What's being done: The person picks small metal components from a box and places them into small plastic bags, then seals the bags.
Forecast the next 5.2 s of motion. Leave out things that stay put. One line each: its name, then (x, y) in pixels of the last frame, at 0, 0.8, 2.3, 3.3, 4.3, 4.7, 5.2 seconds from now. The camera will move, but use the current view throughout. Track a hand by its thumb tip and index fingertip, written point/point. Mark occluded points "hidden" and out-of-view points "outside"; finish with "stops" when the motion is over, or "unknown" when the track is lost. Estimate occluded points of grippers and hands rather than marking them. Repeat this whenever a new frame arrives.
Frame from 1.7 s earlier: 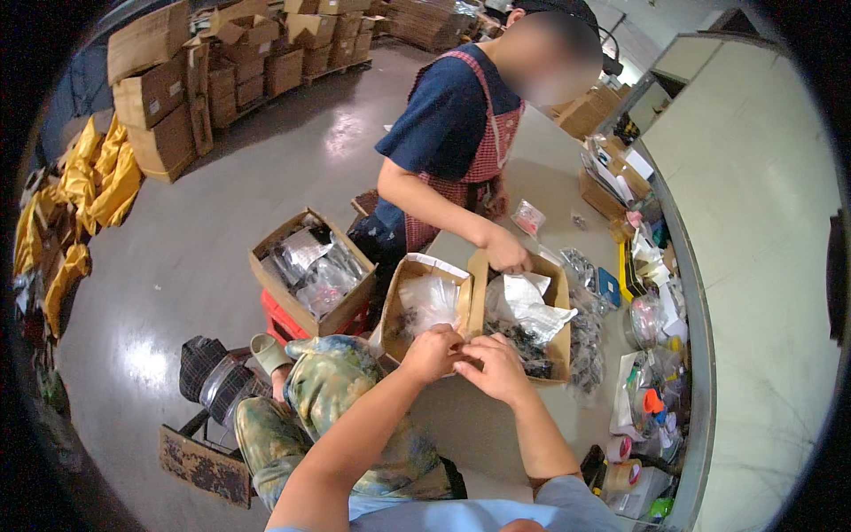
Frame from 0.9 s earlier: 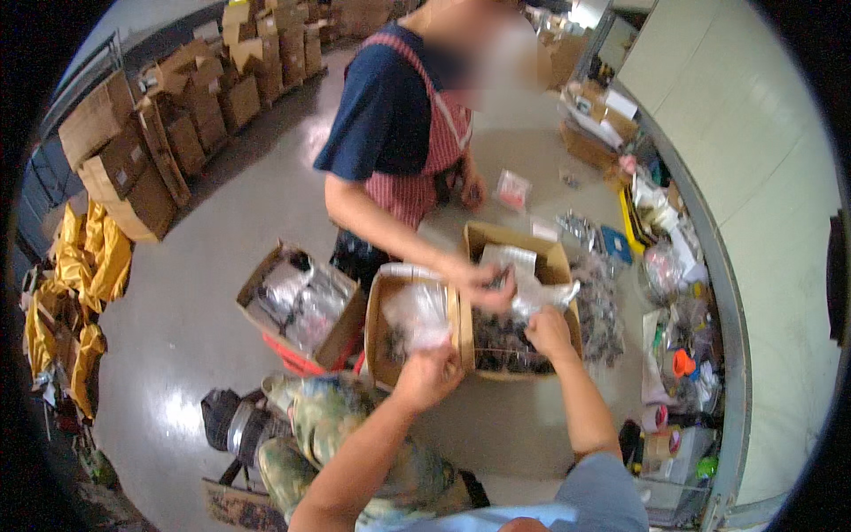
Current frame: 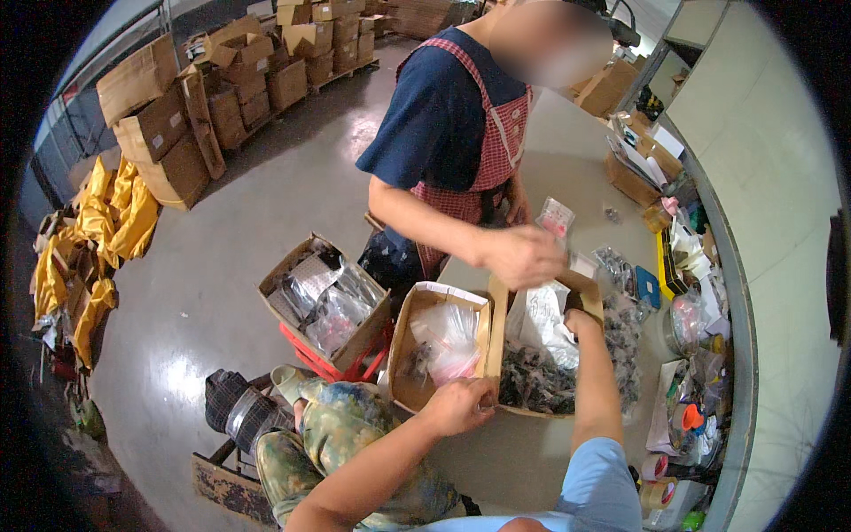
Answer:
small clear zip bag: (485, 400) (482, 407) (474, 413) (479, 401) (483, 396) (494, 394) (498, 415)
left hand: (490, 412)/(489, 394) (498, 428)/(504, 399) (497, 405)/(504, 360) (488, 376)/(491, 375) (488, 378)/(488, 379) (483, 374)/(485, 377) (488, 408)/(493, 403)
right hand: (566, 323)/(566, 323) (491, 402)/(496, 397) (490, 409)/(488, 399) (492, 390)/(496, 382) (495, 388)/(501, 389) (511, 401)/(524, 407) (513, 412)/(519, 410)

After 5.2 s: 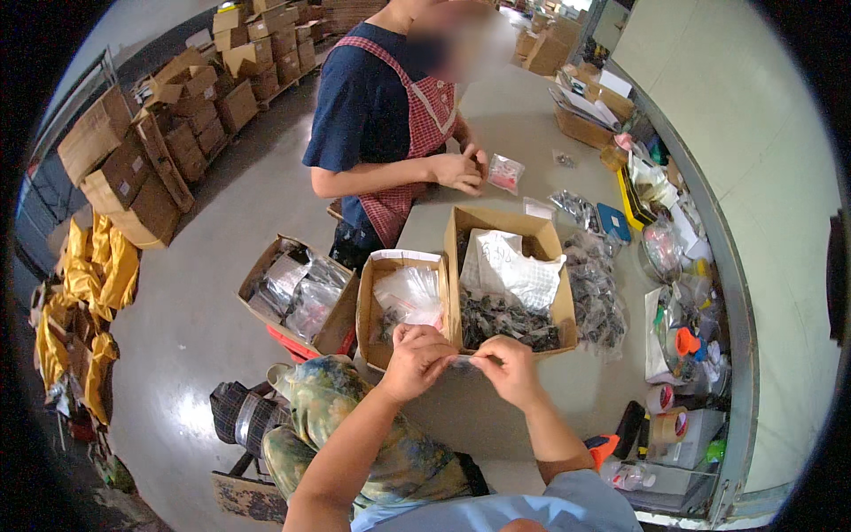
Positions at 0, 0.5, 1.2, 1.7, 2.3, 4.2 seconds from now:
small clear zip bag: hidden hidden (431, 301) (432, 326) (439, 340) (443, 351)
small dark metal component: hidden hidden (523, 346) (489, 348) hidden hidden
left hand: (451, 360)/(454, 353) (425, 337)/(425, 323) (428, 320)/(428, 312) (419, 314)/(408, 310) (446, 343)/(444, 333) (450, 366)/(449, 336)
right hand: (475, 359)/(481, 356) (594, 302)/(594, 301) (507, 336)/(514, 333) (475, 344)/(480, 338) (446, 352)/(449, 335) (528, 246)/(529, 242)

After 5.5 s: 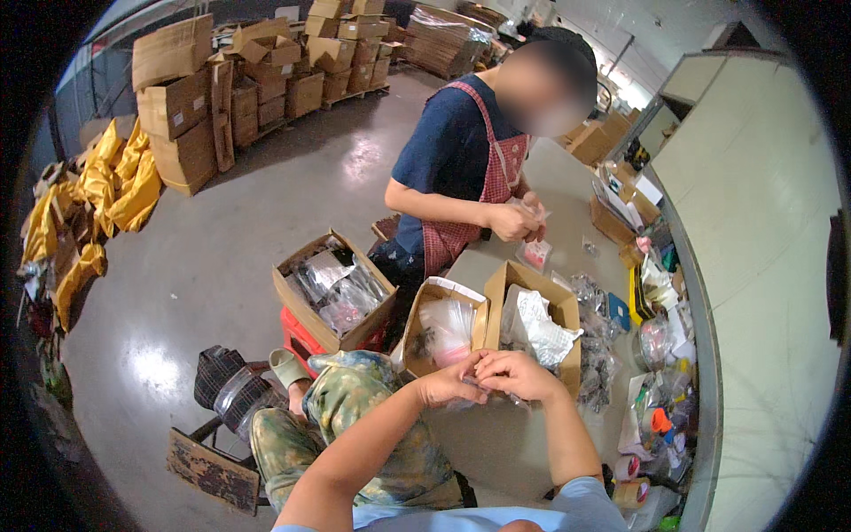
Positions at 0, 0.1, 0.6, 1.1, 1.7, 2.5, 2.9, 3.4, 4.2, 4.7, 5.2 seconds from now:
small clear zip bag: (464, 395) (462, 394) (462, 394) (463, 384) (459, 399) (466, 385) (454, 449) (441, 475) (436, 494) (430, 487) (561, 422)
left hand: (485, 401)/(499, 358) (483, 400)/(498, 356) (481, 387)/(491, 367) (474, 382)/(485, 344) (477, 391)/(490, 368) (474, 388)/(470, 377) (450, 442)/(451, 441) (435, 469)/(436, 464) (432, 493)/(432, 489) (406, 477)/(407, 480) (427, 477)/(427, 459)
right hand: (483, 383)/(480, 381) (480, 382)/(480, 380) (458, 340)/(460, 336) (478, 355)/(472, 344) (476, 373)/(471, 366) (474, 392)/(473, 385) (459, 450)/(472, 447) (449, 474)/(451, 466) (444, 496)/(446, 489) (455, 490)/(457, 482) (579, 419)/(576, 421)

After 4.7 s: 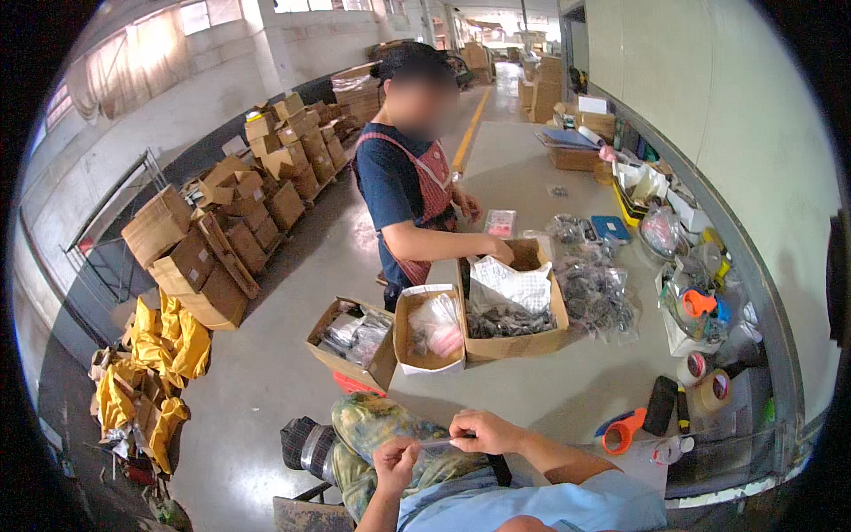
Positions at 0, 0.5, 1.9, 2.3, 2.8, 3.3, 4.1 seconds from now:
small clear zip bag: (435, 448) (554, 354) hidden hidden hidden hidden hidden
small clear zip bag: hidden hidden hidden (423, 335) (440, 344) (442, 344) (455, 354)
left hand: (414, 445)/(417, 448) (440, 444)/(436, 428) (374, 381)/(374, 369) (413, 337)/(418, 329) (433, 344)/(434, 338) (437, 354)/(440, 341) (467, 362)/(464, 331)
right hand: (455, 445)/(457, 438) (569, 344)/(572, 347) (452, 325)/(446, 323) (424, 330)/(425, 320) (447, 352)/(446, 335) (449, 348)/(452, 332) (527, 333)/(531, 328)

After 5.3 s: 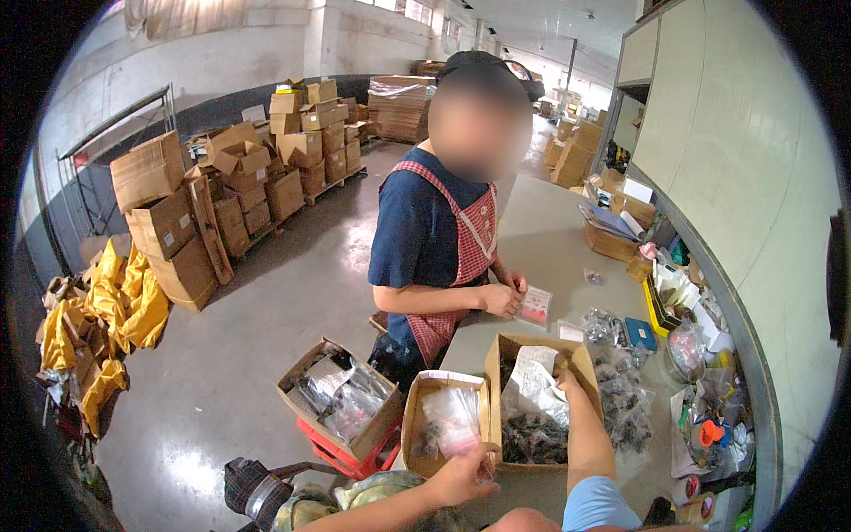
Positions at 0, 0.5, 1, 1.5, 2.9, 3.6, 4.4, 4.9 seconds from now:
small clear zip bag: (487, 467) (476, 464) (461, 493) (464, 505) (457, 515) (454, 513) (479, 487) (482, 500)
small packet of metal components: hidden (558, 379) (481, 475) (468, 503) (458, 516) (456, 515) (471, 509) (480, 505)
left hand: (496, 489)/(498, 451) (494, 478)/(487, 437) (484, 493)/(499, 466) (489, 485)/(505, 477) (492, 507)/(509, 487) (478, 484)/(514, 450) (484, 470)/(486, 465) (488, 481)/(487, 479)
right hand: (551, 382)/(551, 372) (564, 381)/(565, 378) (499, 467)/(492, 464) (482, 477)/(475, 473) (488, 484)/(464, 466) (475, 504)/(475, 489) (484, 488)/(488, 479) (491, 488)/(498, 486)

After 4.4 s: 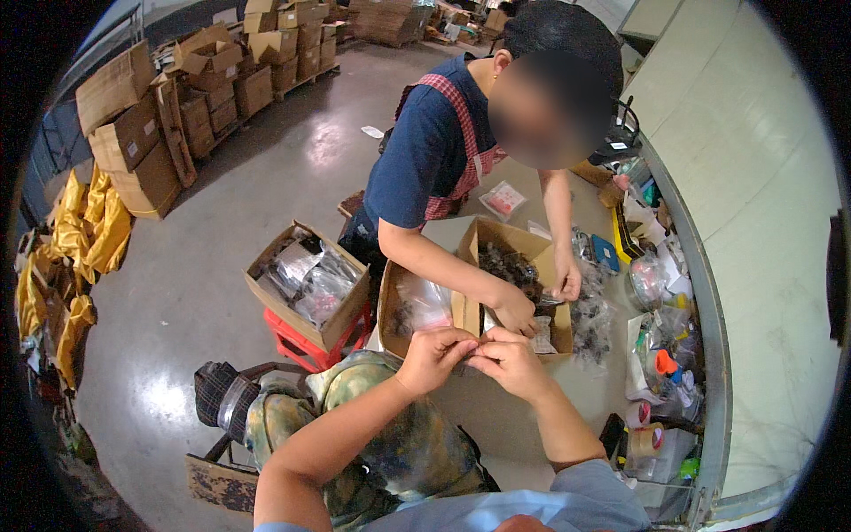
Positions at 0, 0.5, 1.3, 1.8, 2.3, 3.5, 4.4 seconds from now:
small clear zip bag: (465, 362) (468, 377) (549, 365) hidden hidden hidden hidden
small packet of metal components: (458, 385) (466, 382) (543, 376) hidden hidden hidden hidden
left hand: (472, 344)/(473, 339) (475, 356)/(473, 354) (435, 338)/(435, 338) (400, 316)/(398, 308) (406, 323)/(405, 316) (413, 322)/(407, 330) (439, 351)/(427, 346)
right hand: (471, 363)/(475, 353) (478, 363)/(485, 362) (573, 358)/(574, 360) (451, 350)/(451, 348) (432, 322)/(432, 320) (436, 349)/(436, 341) (544, 307)/(541, 307)

